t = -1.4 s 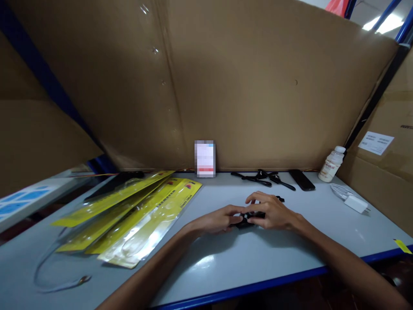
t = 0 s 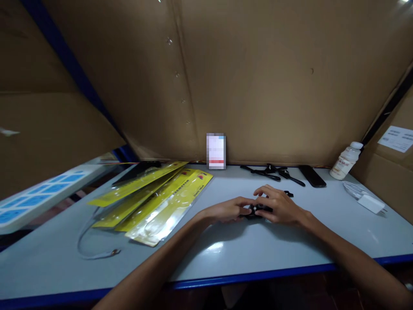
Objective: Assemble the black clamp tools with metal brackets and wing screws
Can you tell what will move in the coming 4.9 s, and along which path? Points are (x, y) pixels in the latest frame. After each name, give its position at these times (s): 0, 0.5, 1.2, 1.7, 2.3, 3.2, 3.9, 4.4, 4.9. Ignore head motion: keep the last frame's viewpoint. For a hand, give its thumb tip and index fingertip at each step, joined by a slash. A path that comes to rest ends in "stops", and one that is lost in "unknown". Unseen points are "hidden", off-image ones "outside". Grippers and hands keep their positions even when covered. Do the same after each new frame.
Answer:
right hand: (257, 210)/(254, 207) (259, 206)/(251, 204) (257, 208)/(255, 209) (255, 204)/(257, 212) (255, 208)/(254, 205) (257, 212)/(250, 206) (256, 209)/(257, 209) (256, 204)/(260, 212) (262, 200)/(261, 203)

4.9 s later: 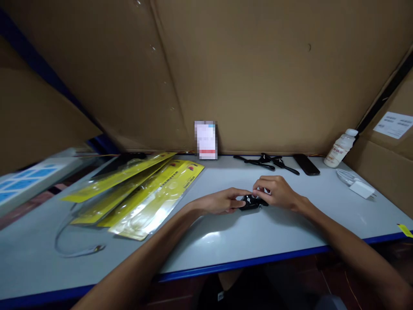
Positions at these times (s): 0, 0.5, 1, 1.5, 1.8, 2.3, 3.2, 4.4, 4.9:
black clamp tool with fitted bracket: (252, 202) (248, 205) (247, 205) (247, 203) (252, 200) (278, 164) stops
left hand: (249, 203)/(255, 201) (247, 206)/(251, 207) (248, 206)/(252, 205) (247, 203)/(252, 202) (247, 201)/(253, 193) (234, 168)/(234, 172) (224, 185)/(235, 180) (231, 184)/(240, 182) (230, 182)/(238, 181)
right hand: (255, 190)/(254, 193) (249, 203)/(245, 199) (245, 201)/(252, 199) (244, 199)/(251, 197) (251, 186)/(257, 189) (283, 159)/(285, 171) (287, 165)/(290, 169) (275, 172)/(268, 171) (269, 176)/(262, 175)

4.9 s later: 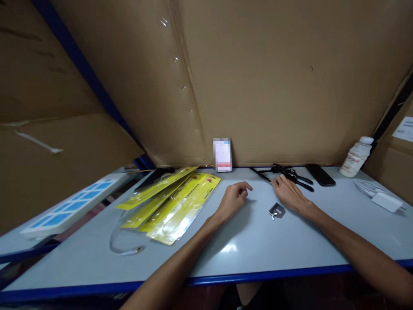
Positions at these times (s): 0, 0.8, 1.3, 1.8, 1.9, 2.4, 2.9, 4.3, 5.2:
black clamp tool: (266, 178) (252, 193) (251, 191) (251, 192) (251, 191) (253, 190) (252, 190) (260, 192) (262, 195)
gray metal bracket: (277, 210) (277, 210) (277, 210) (278, 210) (278, 207) (283, 197) (287, 188) (269, 198) (262, 192)
right hand: (281, 186)/(274, 186) (250, 212)/(251, 210) (284, 200)/(280, 195) (280, 216)/(271, 210) (281, 213)/(274, 206) (285, 199)/(282, 198) (286, 189)/(284, 188) (267, 195)/(271, 197) (267, 197)/(271, 198)

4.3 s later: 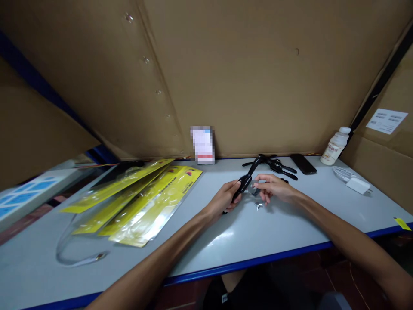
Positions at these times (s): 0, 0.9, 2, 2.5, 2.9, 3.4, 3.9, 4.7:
black clamp tool: (245, 183) (247, 186) (245, 183) (245, 184) (247, 187) (250, 194) (249, 196) (246, 188)
gray metal bracket: (254, 189) (247, 183) (244, 182) (244, 183) (246, 186) (250, 192) (250, 195) (246, 187)
small black clamp plate: (285, 181) (285, 181) hidden (282, 181) (281, 180) (256, 187) (255, 190) (247, 186)
left hand: (244, 181)/(243, 190) (250, 185)/(247, 194) (246, 184)/(240, 192) (245, 186)/(240, 193) (248, 189)/(241, 195) (251, 193)/(244, 200) (253, 188)/(245, 203) (245, 190)/(240, 196)
right hand: (251, 185)/(256, 187) (252, 188)/(256, 189) (263, 202)/(264, 201) (286, 179)/(285, 178) (281, 184)/(284, 182) (259, 189)/(256, 185) (253, 188)/(248, 190) (264, 206)/(263, 205)

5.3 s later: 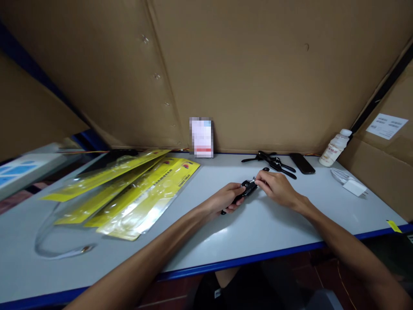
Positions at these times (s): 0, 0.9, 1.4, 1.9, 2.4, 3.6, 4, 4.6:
small silver wing screws: (254, 180) hidden hidden hidden (246, 188) (246, 188) (246, 189) hidden
right hand: (257, 181)/(257, 186) (257, 188)/(252, 190) (256, 186)/(251, 190) (255, 187)/(251, 190) (256, 186)/(252, 189) (259, 187)/(254, 191) (260, 187)/(253, 190) (255, 191)/(252, 190)

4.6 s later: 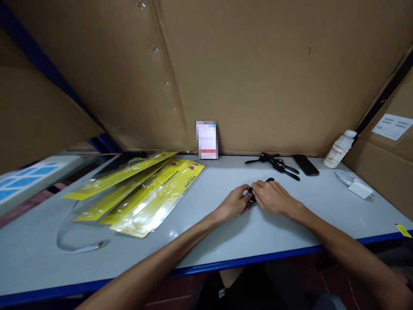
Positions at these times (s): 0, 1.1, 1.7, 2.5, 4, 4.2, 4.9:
right hand: (258, 192)/(255, 191) (252, 191)/(254, 196) (339, 147)/(337, 173) (254, 195)/(255, 194) (256, 188)/(256, 193) (257, 191)/(251, 192) (255, 196)/(255, 196)

